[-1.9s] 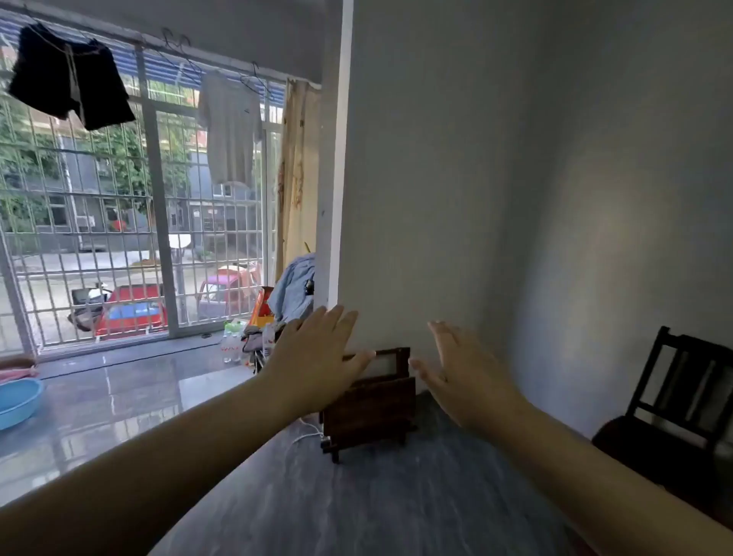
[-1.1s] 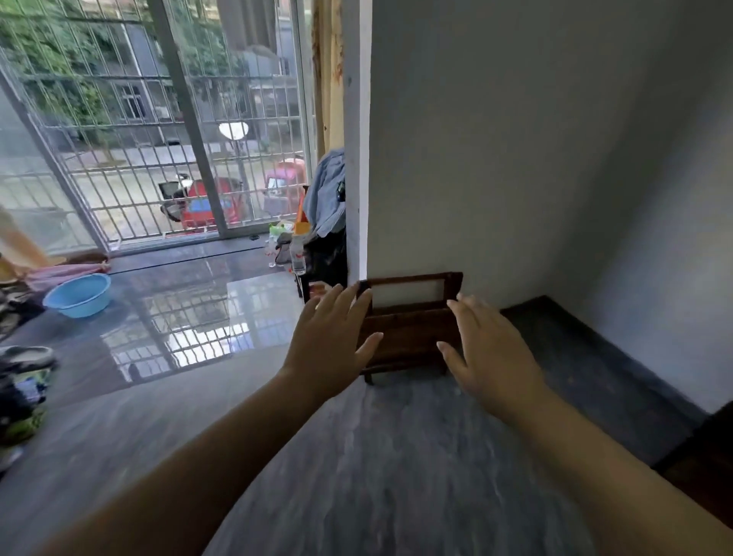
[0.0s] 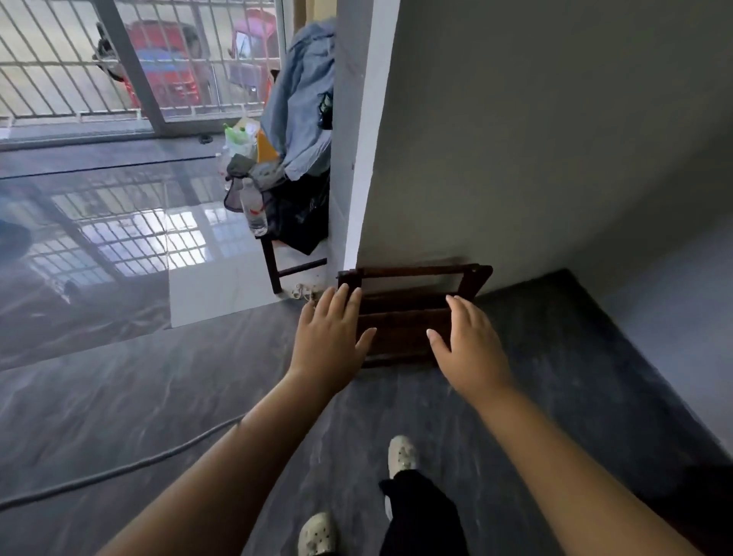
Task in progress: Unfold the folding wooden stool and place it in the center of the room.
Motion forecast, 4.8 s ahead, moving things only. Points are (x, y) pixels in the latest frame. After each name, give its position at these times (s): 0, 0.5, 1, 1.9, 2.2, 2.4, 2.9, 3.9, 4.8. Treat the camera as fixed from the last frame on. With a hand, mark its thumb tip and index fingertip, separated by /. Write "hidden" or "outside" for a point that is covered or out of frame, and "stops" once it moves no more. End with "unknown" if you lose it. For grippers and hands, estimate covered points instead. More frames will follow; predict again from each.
folding wooden stool: (403, 321) (403, 321) (403, 321) (420, 319) (427, 333) (428, 339) (414, 384) outside outside
left hand: (374, 325)/(356, 285) (383, 282)/(361, 259) (395, 279)/(379, 260) (398, 287)/(393, 269) (398, 298)/(395, 289) (398, 303)/(397, 295) (399, 386)/(393, 371) outside outside
right hand: (431, 327)/(450, 294) (413, 270)/(421, 257) (408, 271)/(408, 257) (420, 288)/(415, 280) (420, 299)/(417, 295) (423, 306)/(420, 302) (429, 375)/(417, 370) outside outside

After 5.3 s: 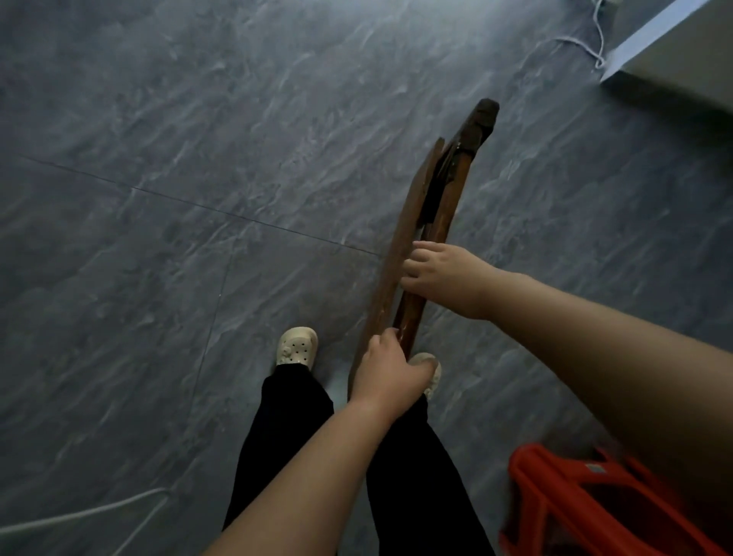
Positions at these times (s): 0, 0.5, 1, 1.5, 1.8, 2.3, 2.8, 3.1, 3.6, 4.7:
folding wooden stool: (401, 264) (427, 272) (431, 280) (431, 291) (423, 288) (314, 281) (242, 182) (266, 190) (270, 195) (418, 292)
left hand: (433, 353)/(398, 328) (438, 358)/(419, 327) (408, 318)/(430, 295) (392, 303)/(411, 300) (385, 292)/(398, 295) (295, 276)/(306, 270) (290, 260)/(242, 249) (307, 265)/(262, 253) (312, 270)/(266, 258) (357, 284)/(303, 270)
right hand: (425, 286)/(406, 281) (447, 251)/(441, 251) (449, 258)/(441, 258) (457, 260)/(445, 256) (449, 258)/(439, 252) (408, 244)/(404, 240) (381, 236)/(381, 229) (398, 282)/(391, 275) (407, 311)/(391, 301) (500, 362)/(493, 340)

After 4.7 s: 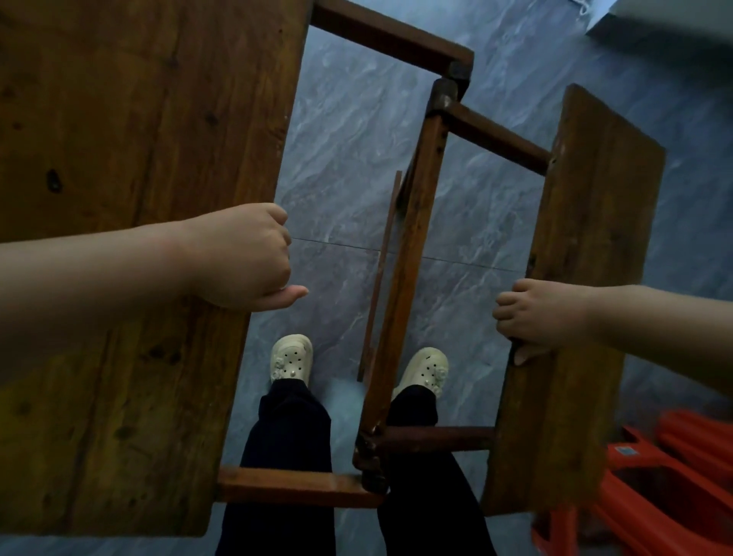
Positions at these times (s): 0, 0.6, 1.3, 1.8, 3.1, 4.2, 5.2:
folding wooden stool: (395, 287) (407, 291) (391, 271) (458, 295) (400, 260) (399, 269) (394, 269)
left hand: (311, 286)/(245, 276) (398, 311)/(333, 301) (425, 310)/(372, 305) (485, 325)/(434, 325) (435, 287)/(396, 285) (359, 323)/(354, 264) (324, 305)/(248, 272)
right hand: (505, 357)/(495, 330) (530, 342)/(577, 351) (498, 333)/(530, 340) (531, 337)/(561, 340) (422, 293)/(449, 296) (453, 343)/(456, 294) (485, 320)/(547, 305)

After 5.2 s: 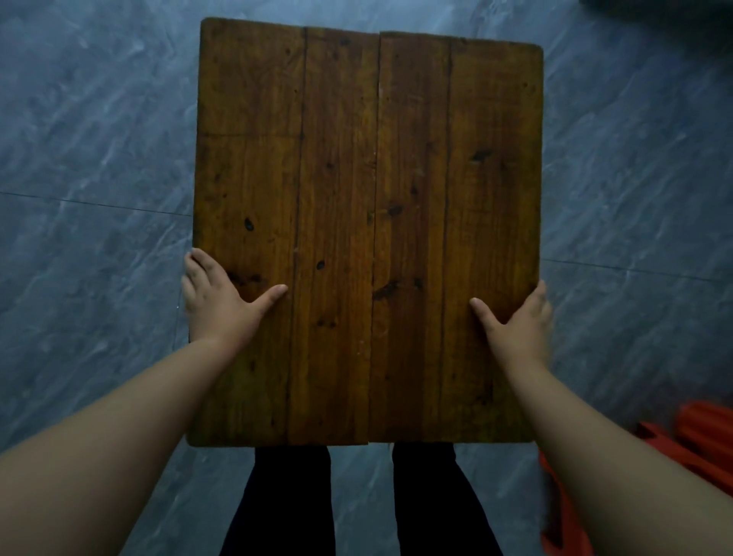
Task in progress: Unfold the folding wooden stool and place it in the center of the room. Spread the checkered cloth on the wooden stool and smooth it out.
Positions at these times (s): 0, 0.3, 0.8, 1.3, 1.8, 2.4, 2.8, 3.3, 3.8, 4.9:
folding wooden stool: (372, 246) (370, 240) (384, 198) stops
left hand: (284, 282)/(194, 245) (271, 270)/(183, 227) (277, 193)/(205, 110) unknown
right hand: (473, 296)/(545, 277) (462, 294)/(536, 277) (472, 226)/(536, 163) unknown

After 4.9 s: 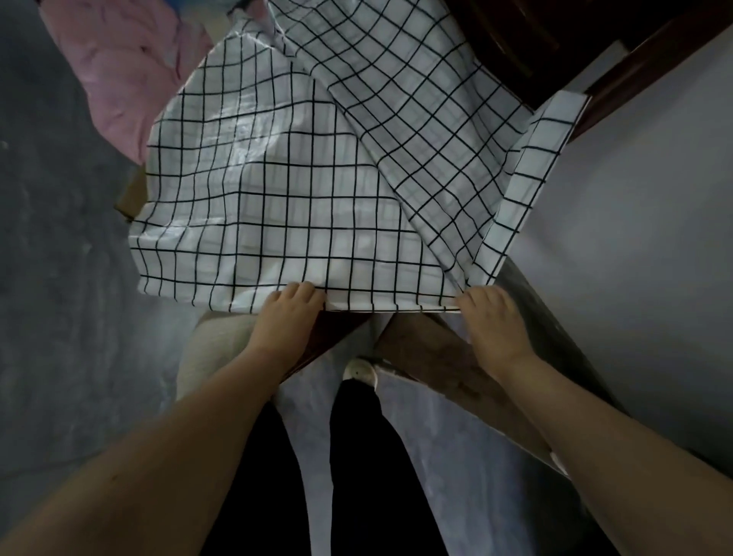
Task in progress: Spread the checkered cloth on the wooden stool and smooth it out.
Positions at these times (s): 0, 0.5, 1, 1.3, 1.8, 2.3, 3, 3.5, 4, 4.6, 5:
white checkered cloth: (344, 172) (352, 159) (363, 162) (343, 267) (273, 541) outside outside outside outside outside outside
left hand: (302, 326)/(317, 304) (251, 286)/(257, 267) (113, 319)/(125, 299) outside/(6, 465) outside outside outside outside outside unknown
right hand: (484, 339)/(462, 308) (517, 285)/(498, 272) (541, 383)/(548, 368) outside outside outside unknown

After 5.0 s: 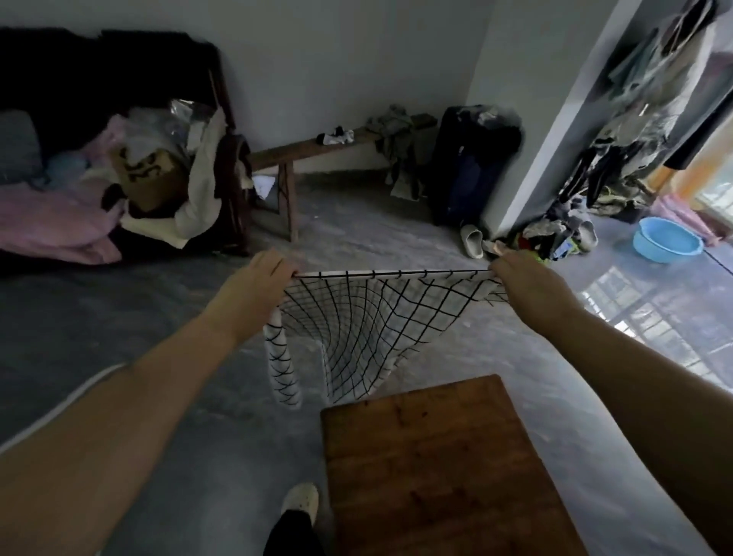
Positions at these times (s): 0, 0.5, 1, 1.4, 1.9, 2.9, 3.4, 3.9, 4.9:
white checkered cloth: (355, 321) (463, 375) (495, 469) (491, 499) (455, 505) (442, 518) (441, 504) (446, 491) (472, 480)
left hand: (272, 297)/(293, 270) (344, 421)/(375, 397) outside/(452, 532) outside outside outside outside (484, 533)/(475, 489) (485, 538)/(474, 490)
right hand: (523, 292)/(498, 276) (601, 399)/(576, 382) (653, 495)/(625, 479) (644, 553)/(619, 546) outside outside outside/(498, 536) (518, 507)/(497, 484) (603, 490)/(604, 497)

